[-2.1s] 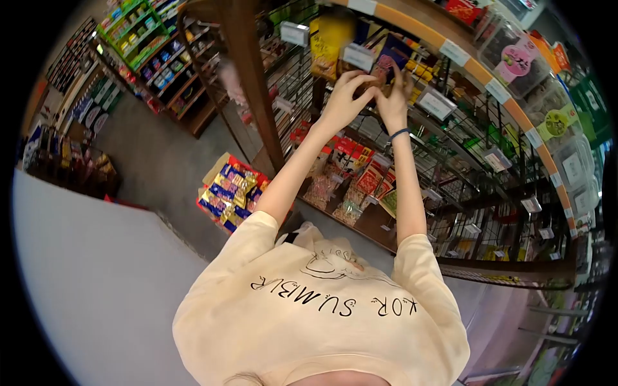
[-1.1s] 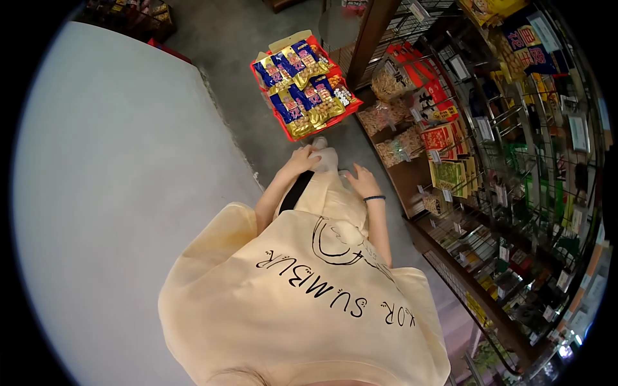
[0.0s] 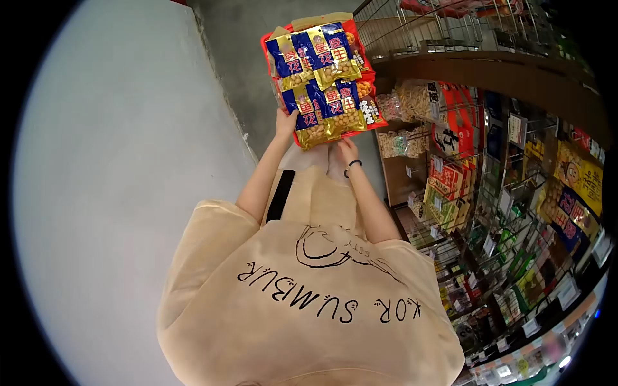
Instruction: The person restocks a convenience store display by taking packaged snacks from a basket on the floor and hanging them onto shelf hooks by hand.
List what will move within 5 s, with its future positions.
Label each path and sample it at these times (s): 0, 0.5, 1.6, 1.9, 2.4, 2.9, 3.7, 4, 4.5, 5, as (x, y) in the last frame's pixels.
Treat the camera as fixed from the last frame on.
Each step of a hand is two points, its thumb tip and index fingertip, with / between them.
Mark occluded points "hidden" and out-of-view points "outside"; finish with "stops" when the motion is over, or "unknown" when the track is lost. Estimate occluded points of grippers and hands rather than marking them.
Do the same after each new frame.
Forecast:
blue and gold peanut bag: (306, 114) (306, 115) (346, 133) (425, 169) (499, 248) (526, 249) (552, 245) (553, 243) (552, 237) (557, 228)
left hand: (298, 109)/(284, 106) (299, 102)/(286, 104) (347, 120)/(341, 93) (430, 176)/(443, 142) (509, 260)/(537, 245) (526, 271)/(562, 254) (550, 275)/(573, 264) (552, 272)/(570, 265) (552, 270)/(570, 257) (549, 256)/(568, 248)
right hand: (338, 140)/(342, 135) (329, 138)/(333, 140) (356, 159)/(365, 176) (420, 201)/(437, 196) (475, 251)/(514, 278) (515, 257)/(538, 294) (537, 258)/(556, 296) (538, 255)/(556, 296) (541, 247)/(558, 289) (549, 240)/(563, 281)

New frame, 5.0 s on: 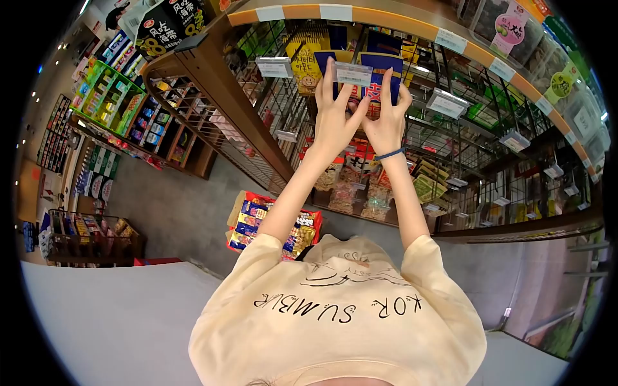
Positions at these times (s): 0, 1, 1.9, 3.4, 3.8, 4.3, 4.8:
blue and gold peanut bag: (358, 89) (364, 68) (366, 69) (362, 67) stops
left hand: (366, 101)/(354, 77) (371, 79)/(365, 49) (372, 91)/(361, 63) (295, 261)/(293, 262) (286, 251)/(286, 251) (284, 245)/(285, 246) (284, 242)/(281, 247)
right hand: (358, 103)/(389, 69) (360, 89)/(394, 53) (357, 101)/(384, 65) (323, 240)/(325, 236) (314, 231)/(318, 229) (310, 230)/(314, 228) (302, 234)/(313, 234)

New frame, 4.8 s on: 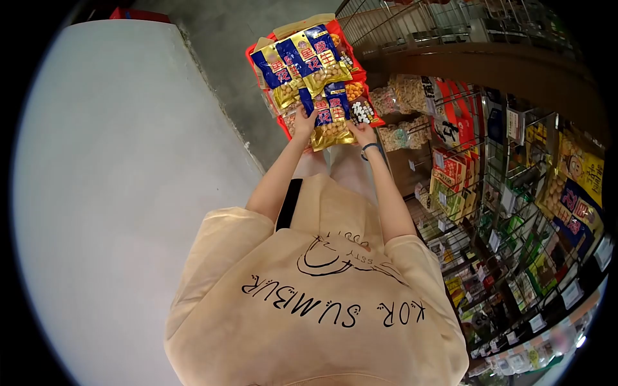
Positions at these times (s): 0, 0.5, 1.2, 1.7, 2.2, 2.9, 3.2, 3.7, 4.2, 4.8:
blue and gold peanut bag: (326, 115) (335, 136) (379, 156) (431, 191) (498, 247) (541, 246) (547, 246) (553, 235) stops
left hand: (318, 110)/(307, 106) (324, 130)/(317, 121) (372, 159)/(367, 120) (417, 199)/(436, 155) (486, 259)/(537, 237) unknown
right hand: (345, 122)/(352, 130) (340, 149)/(358, 127) (363, 174)/(402, 143) (403, 204)/(462, 192) (473, 252)/(514, 272) (520, 267)/(548, 294) (526, 267)/(553, 296) (535, 261)/(564, 288) (536, 266)/(566, 294) (548, 283)/(567, 295)

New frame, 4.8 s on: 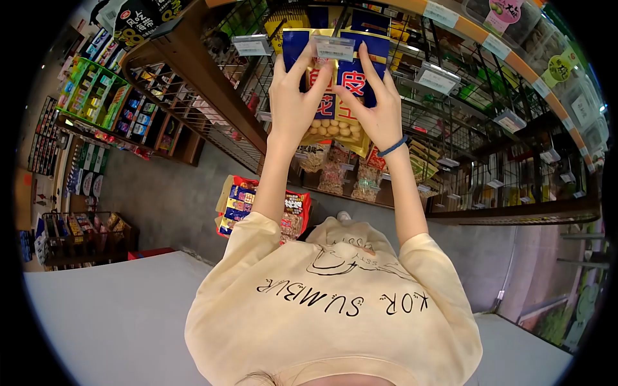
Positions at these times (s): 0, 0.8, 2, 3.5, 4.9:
blue and gold peanut bag: (335, 85) (339, 74) (347, 44) (346, 52) (346, 52)
left hand: (332, 71)/(315, 47) (341, 84)/(312, 48) (347, 56)/(327, 19) (288, 236)/(280, 230) (263, 215)/(262, 221)
right hand: (334, 91)/(362, 45) (339, 88)/(363, 40) (348, 56)/(372, 19) (321, 219)/(314, 200) (266, 200)/(271, 200)

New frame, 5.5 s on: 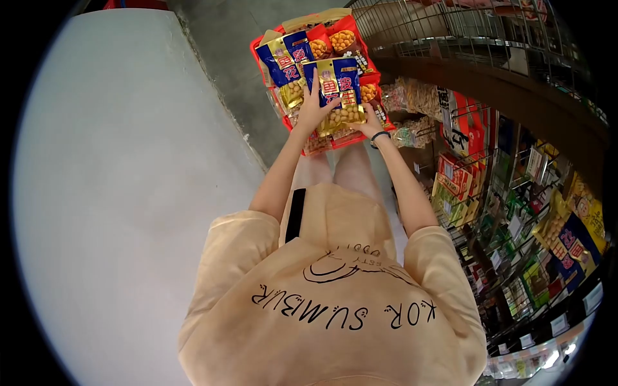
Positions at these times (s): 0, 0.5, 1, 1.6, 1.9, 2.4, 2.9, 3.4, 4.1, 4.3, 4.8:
blue and gold peanut bag: (335, 94) (352, 128) (425, 215) (501, 284) (515, 291) (533, 296) (546, 290) (549, 284) (559, 267) (563, 258) (565, 247)
left hand: (340, 99)/(312, 70) (351, 145)/(335, 97) (403, 230)/(425, 168) (484, 289)/(538, 267) (514, 292)/(552, 281) (537, 296)/(566, 293) (550, 300)/(576, 289) (553, 298)/(576, 297) (564, 280)/(582, 284) (567, 269)/(584, 273) (571, 256)/(588, 263)
right hand: (347, 124)/(356, 106) (356, 166)/(379, 124) (397, 244)/(462, 187) (479, 291)/(526, 284) (493, 297)/(534, 300) (520, 311)/(543, 323) (535, 305)/(554, 322) (539, 298)/(559, 313) (553, 281)/(568, 301) (555, 276)/(571, 293) (561, 270)/(574, 287)

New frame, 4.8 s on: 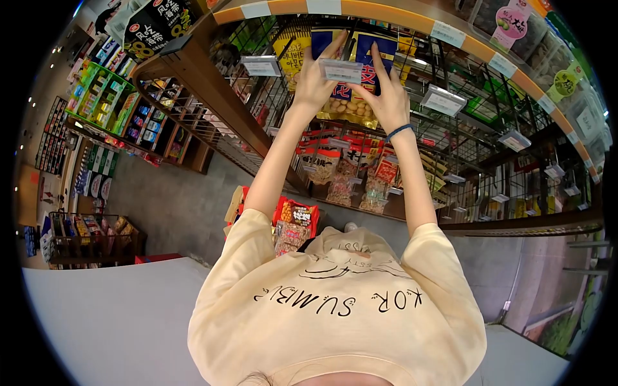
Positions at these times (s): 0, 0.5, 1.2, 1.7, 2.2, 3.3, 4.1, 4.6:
blue and gold peanut bag: (240, 233) (240, 233) (240, 233) (240, 233) (243, 235) (247, 235) (243, 230) (261, 217)
left hand: (345, 71)/(344, 38) (341, 78)/(337, 48) (328, 113)/(317, 91) (287, 232)/(279, 225) (260, 248)/(249, 248) (246, 233)/(234, 235) (247, 232)/(230, 225) (270, 224)/(249, 207)
right hand: (348, 85)/(376, 44) (354, 89)/(376, 48) (376, 123)/(395, 95) (317, 221)/(313, 208) (281, 236)/(280, 232) (269, 234)/(274, 225) (258, 222)/(260, 217) (282, 225)/(268, 192)

